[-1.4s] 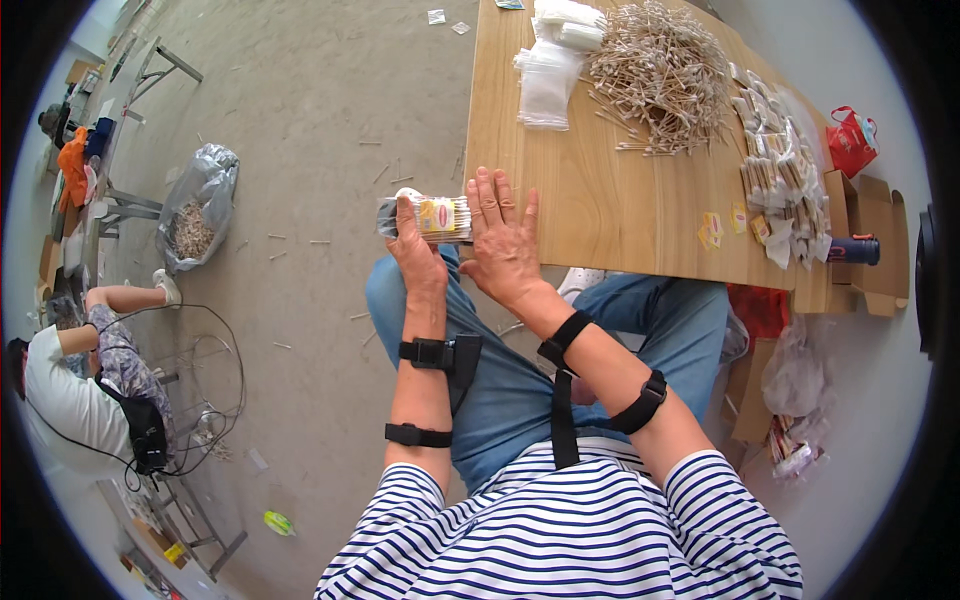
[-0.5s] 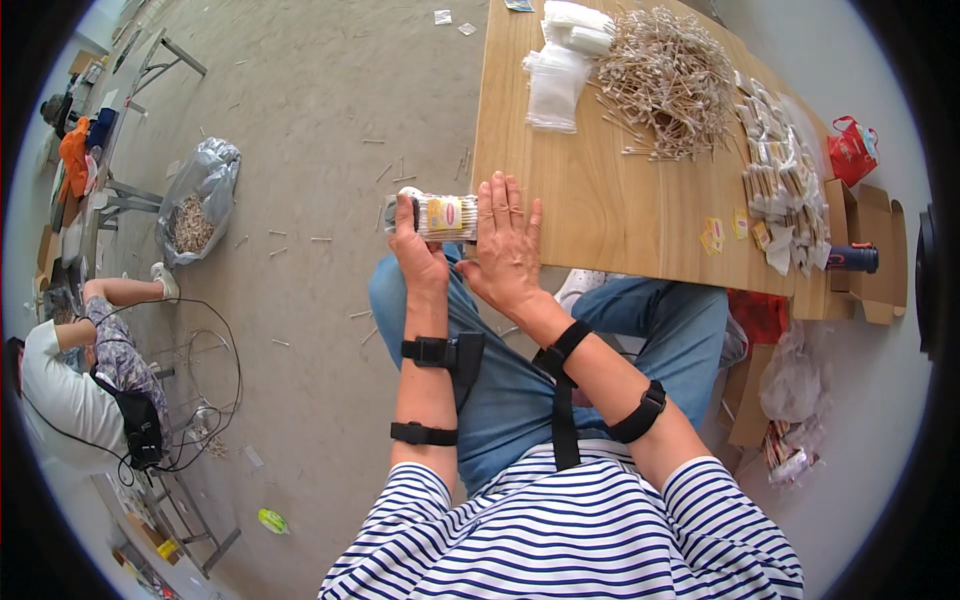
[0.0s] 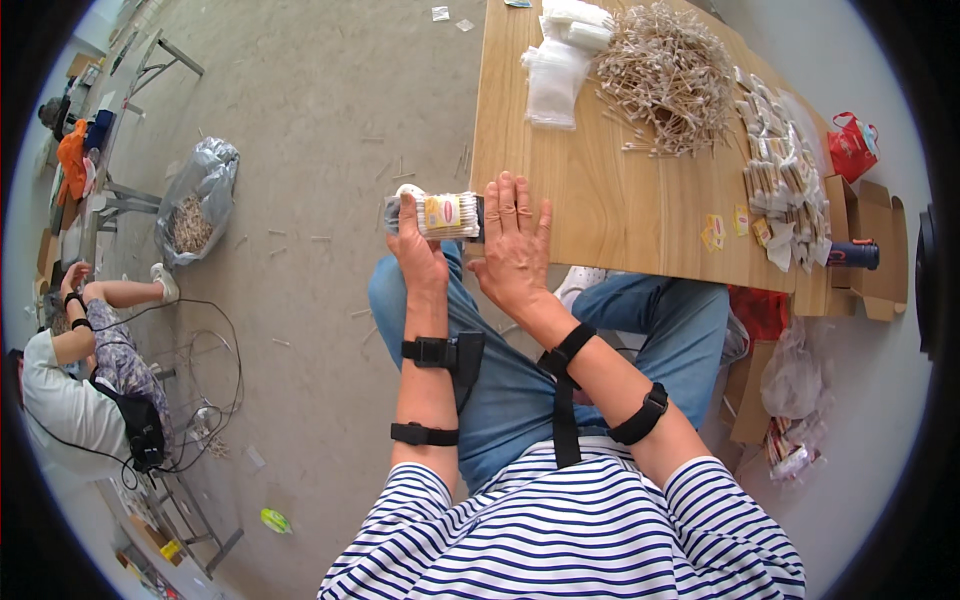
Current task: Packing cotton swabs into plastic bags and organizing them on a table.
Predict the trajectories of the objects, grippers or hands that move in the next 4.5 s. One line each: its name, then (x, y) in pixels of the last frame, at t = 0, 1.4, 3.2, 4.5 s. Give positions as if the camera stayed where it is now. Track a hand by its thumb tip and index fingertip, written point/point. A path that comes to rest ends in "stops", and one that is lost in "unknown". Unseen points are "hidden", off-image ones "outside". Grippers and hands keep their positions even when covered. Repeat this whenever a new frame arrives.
left hand: (403, 195)/(410, 197) (410, 202)/(430, 210) (400, 198)/(403, 197) (413, 202)/(424, 214)
right hand: (468, 263)/(493, 185) (472, 265)/(482, 195) stops

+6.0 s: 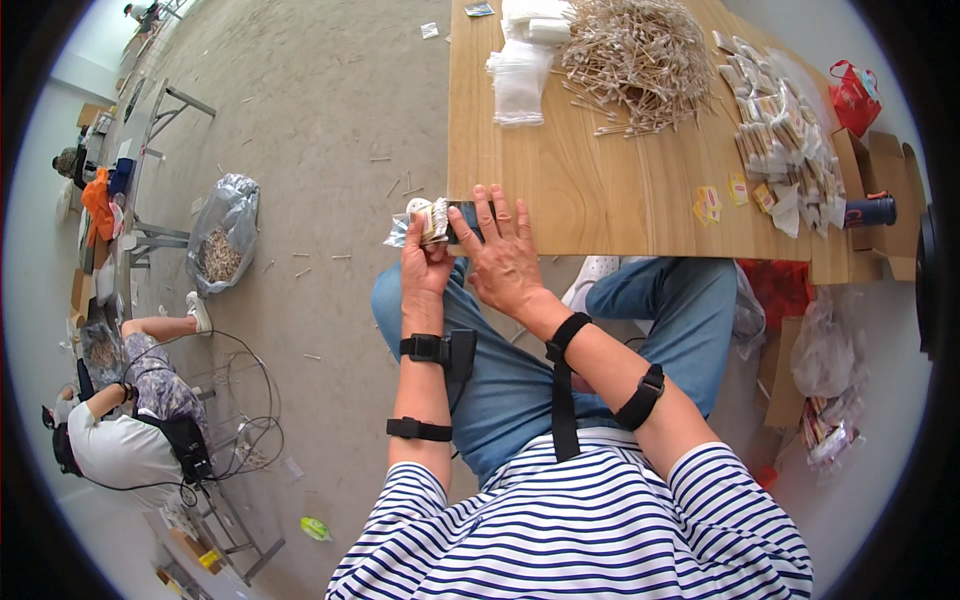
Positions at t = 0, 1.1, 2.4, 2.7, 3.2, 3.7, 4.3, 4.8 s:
small bunch of cotton swabs: hidden (582, 142) (566, 188) (558, 188) (566, 202) (565, 209) stops
few loose cotton swabs: hidden hidden (598, 136) (598, 136) (598, 136) (598, 136) (596, 135) (572, 165)
left hand: (412, 212)/(425, 221) (466, 258)/(465, 266) (569, 253)/(545, 179) (559, 225)/(545, 151) (545, 209)/(546, 208) (567, 250)/(565, 212) (573, 259)/(566, 213) (572, 258)/(567, 213)
right hand: (475, 269)/(452, 209) (585, 173)/(592, 141) (584, 188)/(581, 186) (582, 198)/(579, 195) (579, 199)/(580, 194) (571, 210)/(572, 205) (600, 150)/(604, 146) (589, 173)/(590, 170)

